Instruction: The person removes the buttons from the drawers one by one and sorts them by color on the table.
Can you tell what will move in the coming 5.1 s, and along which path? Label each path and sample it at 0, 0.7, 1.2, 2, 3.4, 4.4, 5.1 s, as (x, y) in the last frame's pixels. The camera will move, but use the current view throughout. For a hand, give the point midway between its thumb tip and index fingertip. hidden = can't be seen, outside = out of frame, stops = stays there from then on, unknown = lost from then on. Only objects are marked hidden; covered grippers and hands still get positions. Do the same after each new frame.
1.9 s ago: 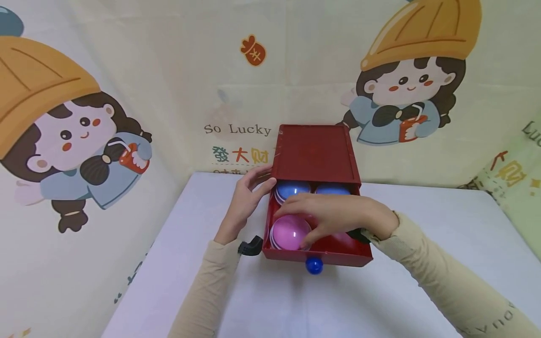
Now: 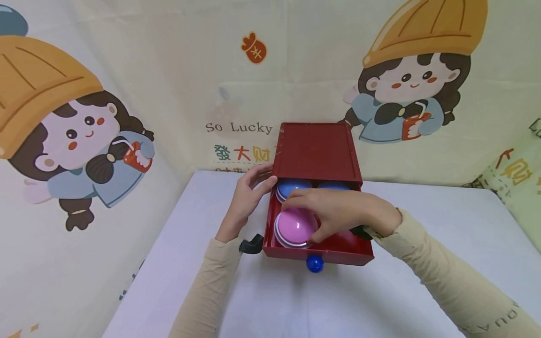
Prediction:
pink button with white base: (296, 228) (305, 216) (314, 209) (344, 195) (389, 194) (414, 207) (416, 211)
right hand: (294, 232) (304, 221) (315, 214) (346, 199) (394, 199) (418, 207) (423, 213)

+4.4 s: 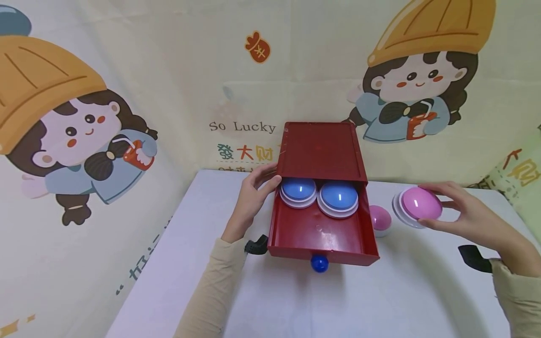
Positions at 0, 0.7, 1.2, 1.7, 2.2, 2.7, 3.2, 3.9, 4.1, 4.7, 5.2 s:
pink button with white base: (418, 207) (420, 211) (420, 215) (418, 222) (416, 223) stops
right hand: (422, 207) (427, 213) (425, 215) (421, 221) (417, 221) (418, 219) (416, 204) (401, 192) (396, 190) (376, 184) (356, 186)

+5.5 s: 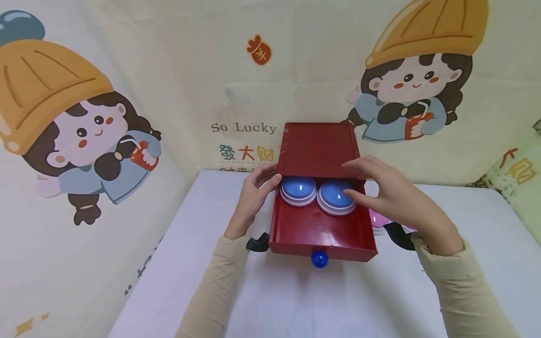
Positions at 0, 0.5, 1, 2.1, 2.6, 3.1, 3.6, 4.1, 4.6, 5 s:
right hand: (345, 185) (334, 185) (330, 189) (328, 204) (327, 208) (331, 205) (329, 207) stops

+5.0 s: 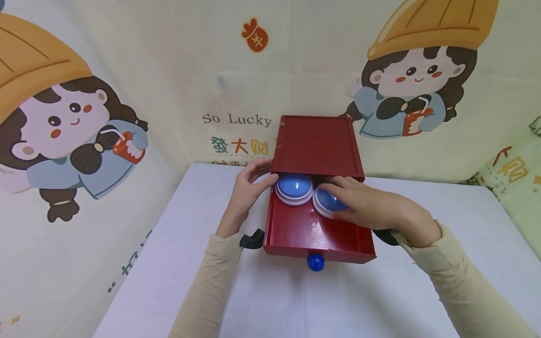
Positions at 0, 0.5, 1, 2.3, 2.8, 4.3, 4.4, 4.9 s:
blue button with white base: (332, 200) (332, 204) (333, 205) (332, 210) (330, 206) (349, 194) (353, 193) (377, 186)
right hand: (324, 206) (329, 212) (330, 210) (330, 215) (329, 211) (350, 200) (354, 198) (381, 193)

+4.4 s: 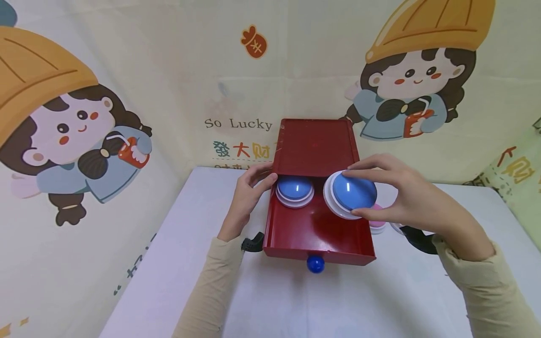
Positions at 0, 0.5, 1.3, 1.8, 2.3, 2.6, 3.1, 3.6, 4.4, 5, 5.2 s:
blue button with white base: (351, 194) (375, 188) (398, 196) (406, 202) (402, 212) (397, 220) (392, 230) (389, 238) (384, 249) stops
right hand: (351, 200) (379, 195) (400, 201) (406, 206) (403, 217) (398, 224) (391, 234) (388, 240) (381, 249) (379, 252) (378, 252)

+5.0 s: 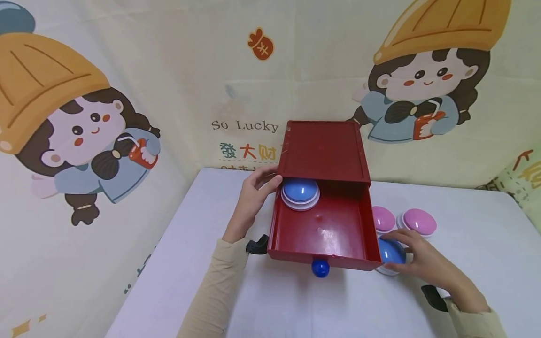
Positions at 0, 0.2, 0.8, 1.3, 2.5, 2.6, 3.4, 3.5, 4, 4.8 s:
right hand: (386, 256) (385, 257) (390, 245) (391, 229) (366, 194) (361, 192) (322, 205) (317, 206) (311, 206) (304, 200)

